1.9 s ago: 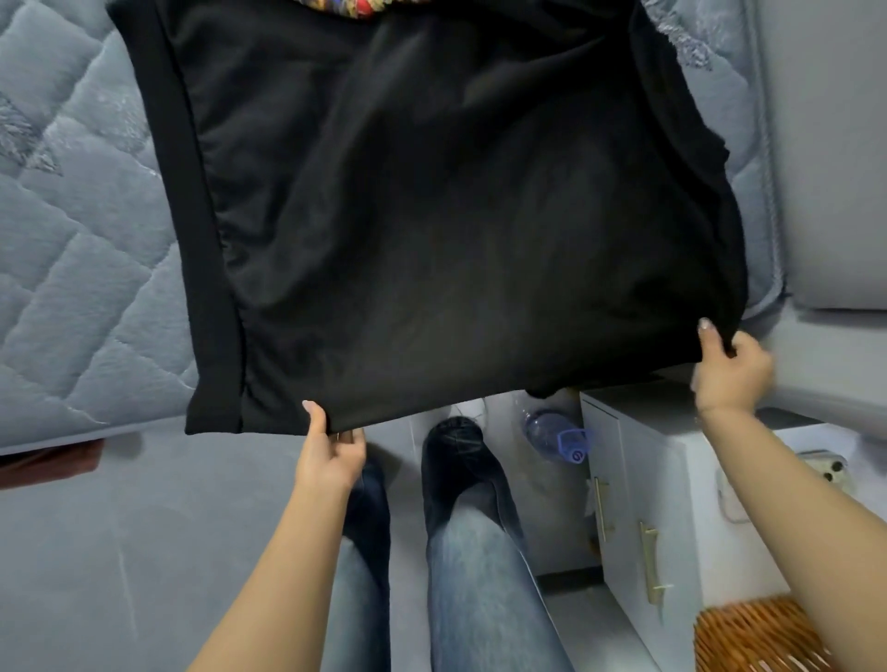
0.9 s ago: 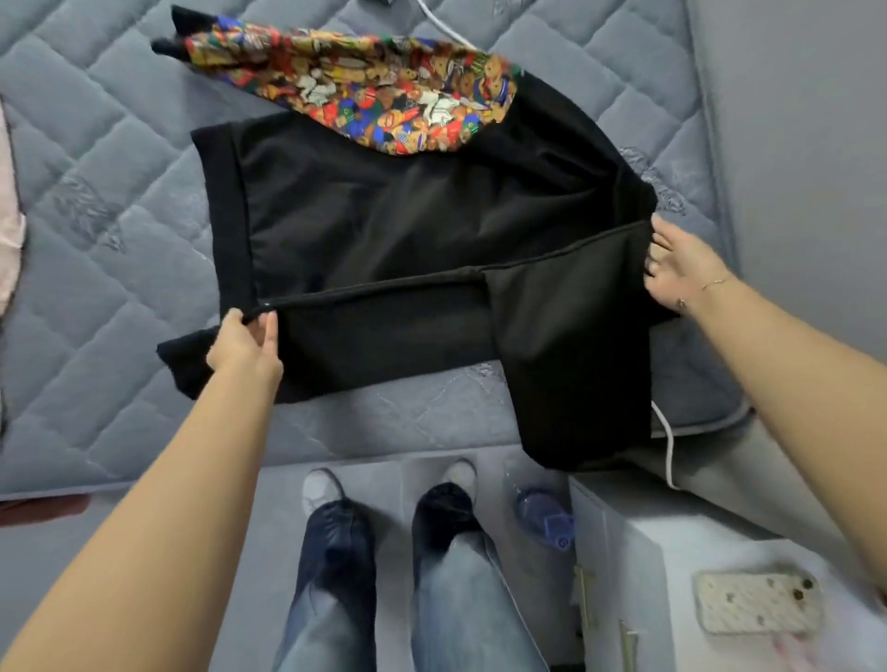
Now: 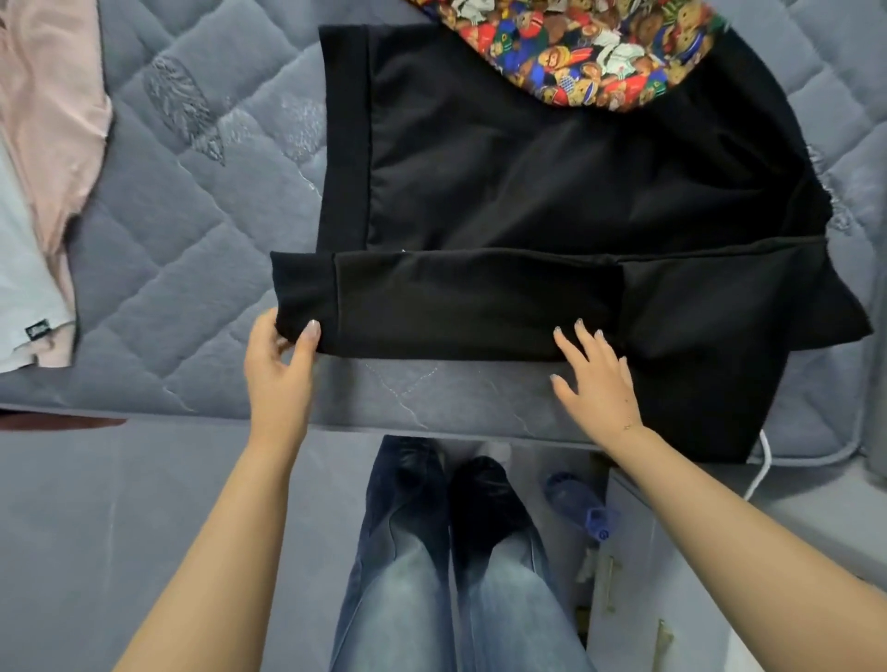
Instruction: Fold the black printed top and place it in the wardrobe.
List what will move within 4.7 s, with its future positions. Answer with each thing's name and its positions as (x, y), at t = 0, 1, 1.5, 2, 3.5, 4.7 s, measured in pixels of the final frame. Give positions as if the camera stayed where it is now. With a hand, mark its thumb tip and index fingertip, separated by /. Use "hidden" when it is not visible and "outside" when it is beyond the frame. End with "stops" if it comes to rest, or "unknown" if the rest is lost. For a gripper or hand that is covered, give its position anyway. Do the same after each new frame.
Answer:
left hand: (312, 325)/(308, 319) (316, 259)/(277, 212) (417, 295)/(409, 248) (608, 419)/(587, 397) (406, 230)/(403, 245) (434, 312)/(441, 312)
right hand: (555, 375)/(561, 330) (463, 229)/(473, 195) (506, 292)/(515, 252) (730, 419)/(771, 406) (574, 293)/(571, 291) (652, 232)/(643, 212)

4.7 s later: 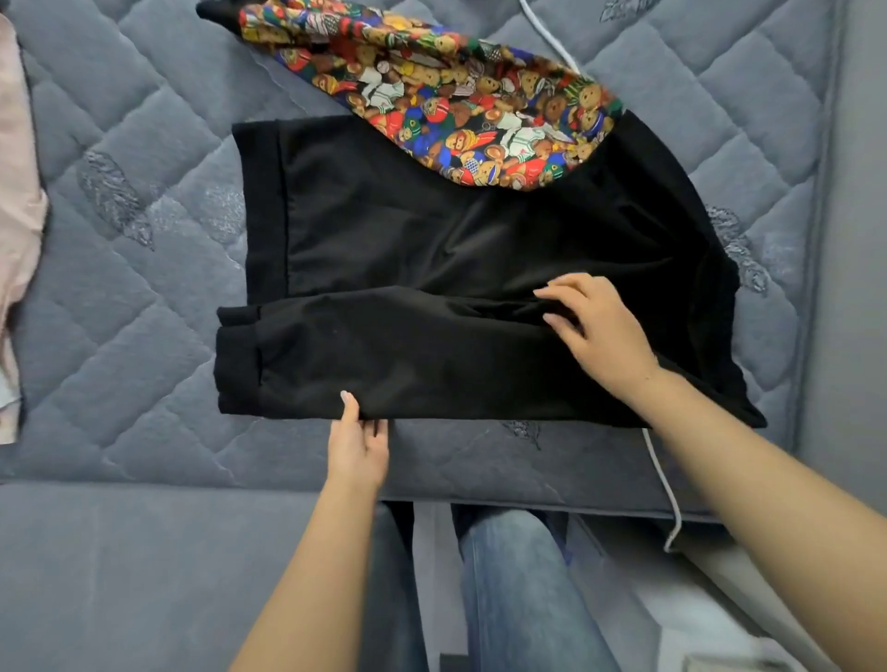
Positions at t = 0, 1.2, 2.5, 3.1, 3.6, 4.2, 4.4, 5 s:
black sweatshirt with colorful bear print: (485, 263) (489, 269) (489, 269) (489, 269) (483, 281) (491, 267) (491, 255) (507, 304)
left hand: (351, 390)/(361, 387) (302, 385)/(255, 394) (597, 325)/(609, 276) (455, 183)/(459, 177) (358, 160)/(329, 112) (302, 106)/(287, 108) (285, 110)/(276, 106) (294, 315)/(306, 310)
right hand: (548, 317)/(541, 296) (518, 381)/(522, 336) (650, 358)/(660, 324) (605, 236)/(579, 220) (514, 110)/(537, 79) (548, 119)/(575, 90) (569, 95)/(574, 72) (589, 315)/(569, 283)

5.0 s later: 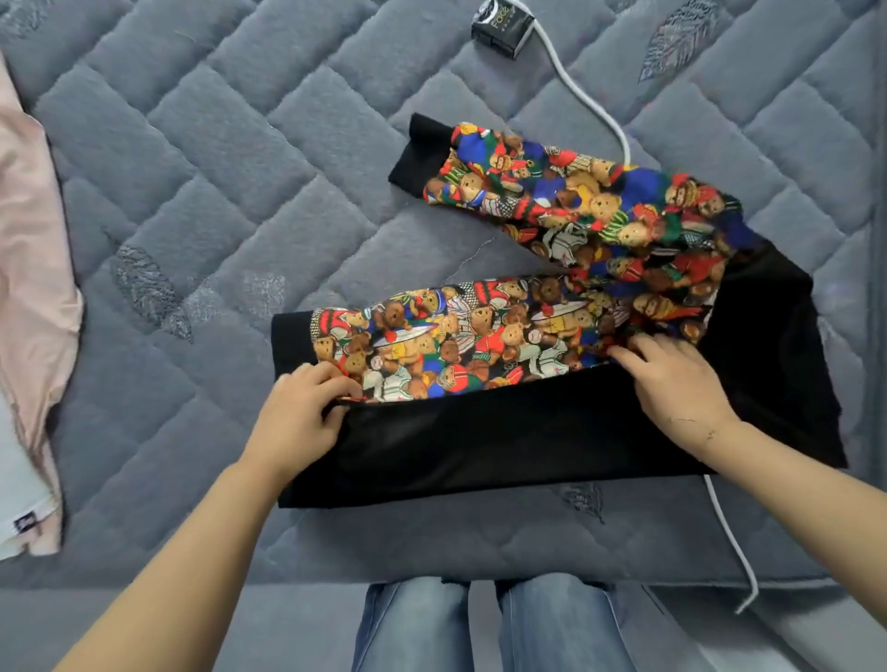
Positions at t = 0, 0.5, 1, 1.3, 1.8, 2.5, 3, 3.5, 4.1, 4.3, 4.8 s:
black sweatshirt with colorful bear print: (554, 367) (556, 360) (556, 360) (578, 362) (568, 372) (574, 383) (600, 369) (615, 372) (632, 400) (625, 407) (626, 408)
left hand: (345, 408)/(357, 400) (410, 360)/(396, 311) (583, 186)/(585, 168) (655, 207)/(616, 203) (708, 462)/(728, 434) (673, 336)/(663, 284) (683, 276)/(675, 256) (784, 338)/(792, 293) (817, 242)/(765, 240) (808, 280)/(759, 301) (843, 264)/(780, 270)
right hand: (652, 386)/(629, 355) (508, 378)/(511, 329) (753, 301)/(725, 277) (735, 269)/(746, 251) (835, 257)/(834, 245) (791, 316)/(805, 316) (804, 271)/(825, 279) (858, 428)/(858, 408) (780, 474)/(785, 454) (766, 503)/(775, 493) (755, 479)/(762, 469)

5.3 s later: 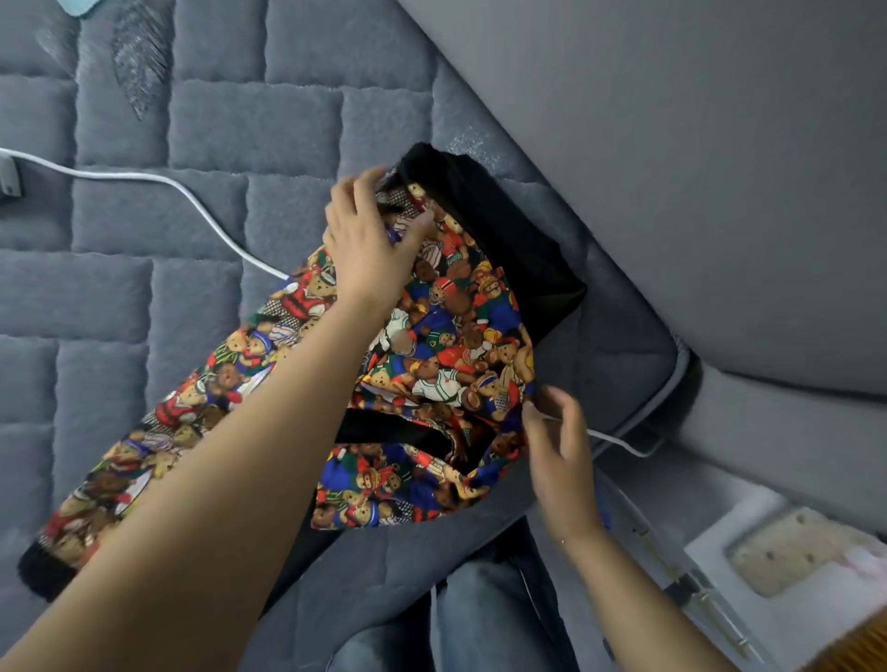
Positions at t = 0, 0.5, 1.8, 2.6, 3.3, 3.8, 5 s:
black sweatshirt with colorful bear print: (360, 395) (321, 412) (297, 415) (291, 439) (259, 453) (270, 432) (281, 446)
left hand: (425, 212)/(385, 179) (355, 531)/(354, 503) (107, 545)/(129, 537) (46, 606)/(59, 615) (104, 562)/(129, 573) (126, 503)/(102, 489) (130, 520)/(111, 490)
right hand: (525, 407)/(532, 388) (524, 388)/(504, 381) (344, 399)/(315, 402) (403, 446)/(402, 438) (328, 329)/(373, 313) (304, 338)/(285, 295) (269, 605)/(229, 552)

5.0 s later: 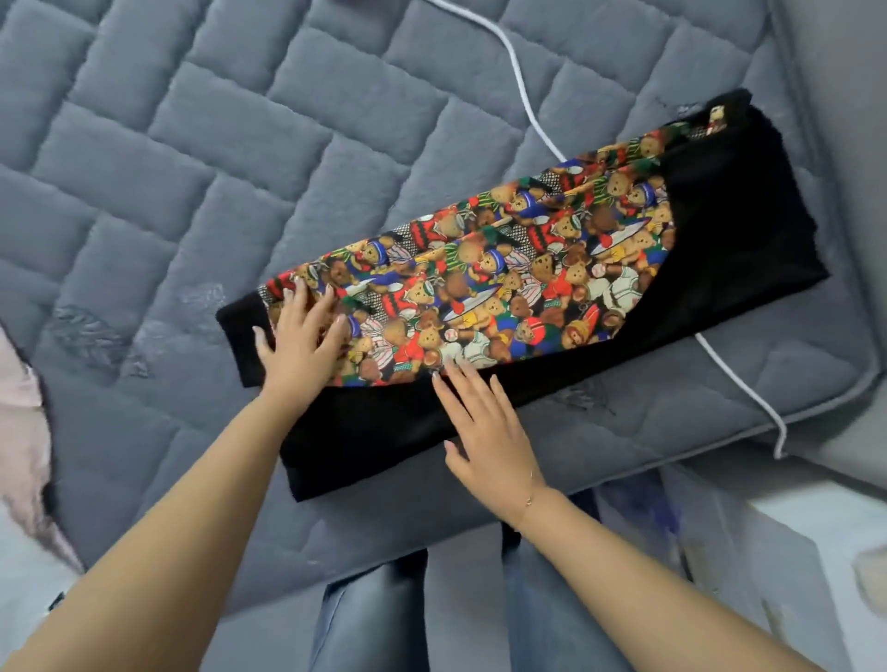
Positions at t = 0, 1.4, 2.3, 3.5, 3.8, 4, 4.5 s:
black sweatshirt with colorful bear print: (527, 298) (654, 260) (687, 217) (436, 360) (434, 358) (433, 361) (428, 350)
left hand: (341, 315)/(324, 284) (770, 119)/(759, 116) (781, 33)/(726, 72) (320, 414)/(323, 436) (311, 338)/(304, 333) (317, 220)/(313, 237) (290, 209)/(283, 217)
right hand: (449, 438)/(438, 374) (761, 269)/(771, 265) (852, 231)/(840, 221) (536, 393)/(537, 415) (524, 327)/(528, 322) (506, 216)/(503, 229) (514, 203)/(536, 193)

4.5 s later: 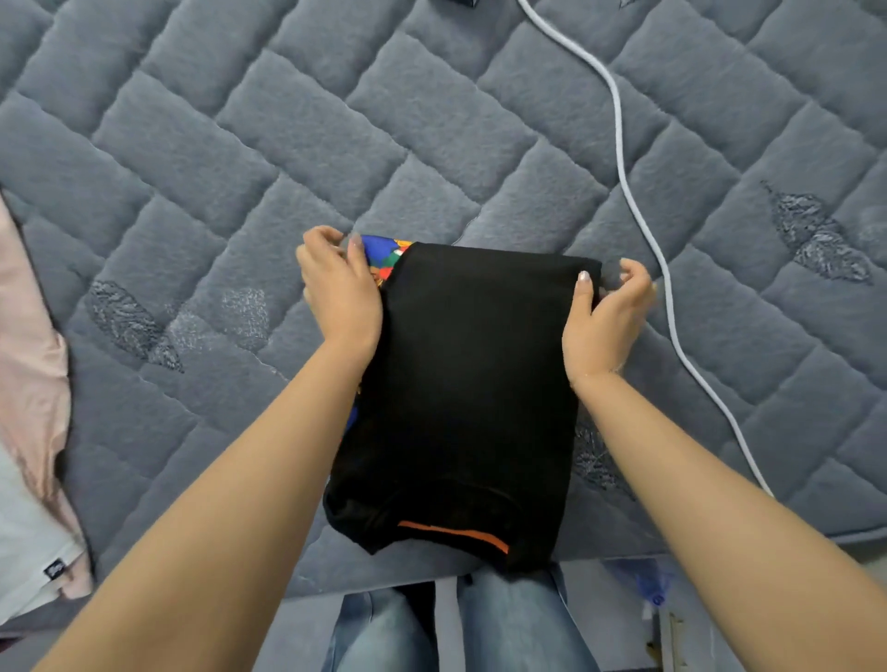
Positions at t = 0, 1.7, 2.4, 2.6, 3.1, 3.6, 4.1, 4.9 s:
black sweatshirt with colorful bear print: (464, 402) (466, 394) (450, 568) outside hidden hidden hidden hidden
left hand: (352, 236)/(343, 239) (514, 486)/(532, 460) outside/(397, 653) outside unknown
right hand: (589, 272)/(613, 264) (379, 436)/(355, 396) (417, 548)/(394, 494) outside unknown

